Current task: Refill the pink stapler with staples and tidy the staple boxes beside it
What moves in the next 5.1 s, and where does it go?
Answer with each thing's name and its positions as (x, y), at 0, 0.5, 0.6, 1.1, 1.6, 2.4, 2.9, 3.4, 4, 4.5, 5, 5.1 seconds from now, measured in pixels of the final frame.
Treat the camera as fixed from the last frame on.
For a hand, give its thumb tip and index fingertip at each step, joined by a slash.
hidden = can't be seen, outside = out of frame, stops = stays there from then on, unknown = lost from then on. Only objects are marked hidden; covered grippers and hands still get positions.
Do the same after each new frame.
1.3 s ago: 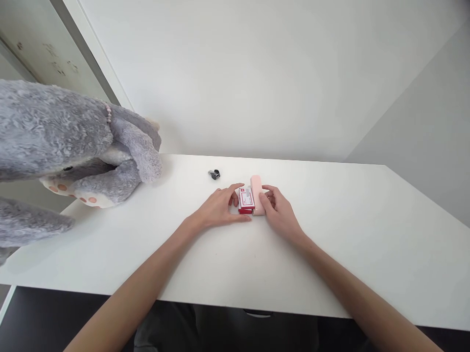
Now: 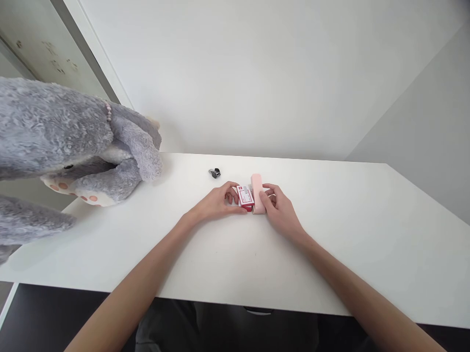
small black binder clip: (215, 173) (215, 173) (215, 173) (215, 173) (215, 173) (222, 174) (233, 178) (245, 182) (246, 184) (244, 186) hidden hidden
left hand: (249, 212)/(243, 191) (246, 207)/(245, 186) (245, 207)/(244, 184) (247, 208)/(243, 179) (228, 182)/(229, 174) (216, 188)/(223, 175) (225, 193)/(236, 179) (230, 198)/(241, 174) (229, 196)/(239, 175) (211, 186)/(214, 173) stops
right hand: (262, 192)/(261, 188) (262, 191)/(261, 188) (262, 191)/(261, 188) (262, 192)/(261, 188) (262, 191)/(261, 188) (262, 192)/(260, 188) (261, 192)/(260, 188) (261, 192)/(260, 188) (261, 192)/(261, 188) (262, 190)/(258, 180) (220, 213)/(217, 209) (220, 215)/(219, 211)

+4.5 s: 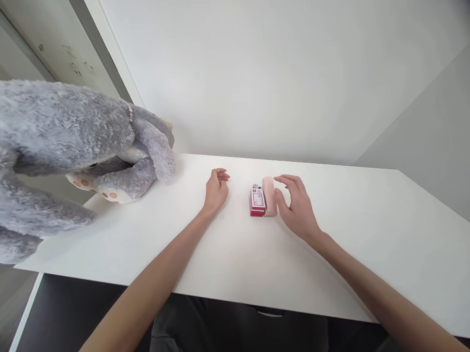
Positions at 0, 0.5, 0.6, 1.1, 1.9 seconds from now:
pink stapler: (269, 196) (269, 196) (270, 193) (288, 193) (350, 193)
right hand: (276, 190)/(271, 181) (231, 213)/(228, 209) (230, 215)/(229, 211) (262, 212)/(260, 206) (320, 206)/(312, 199)

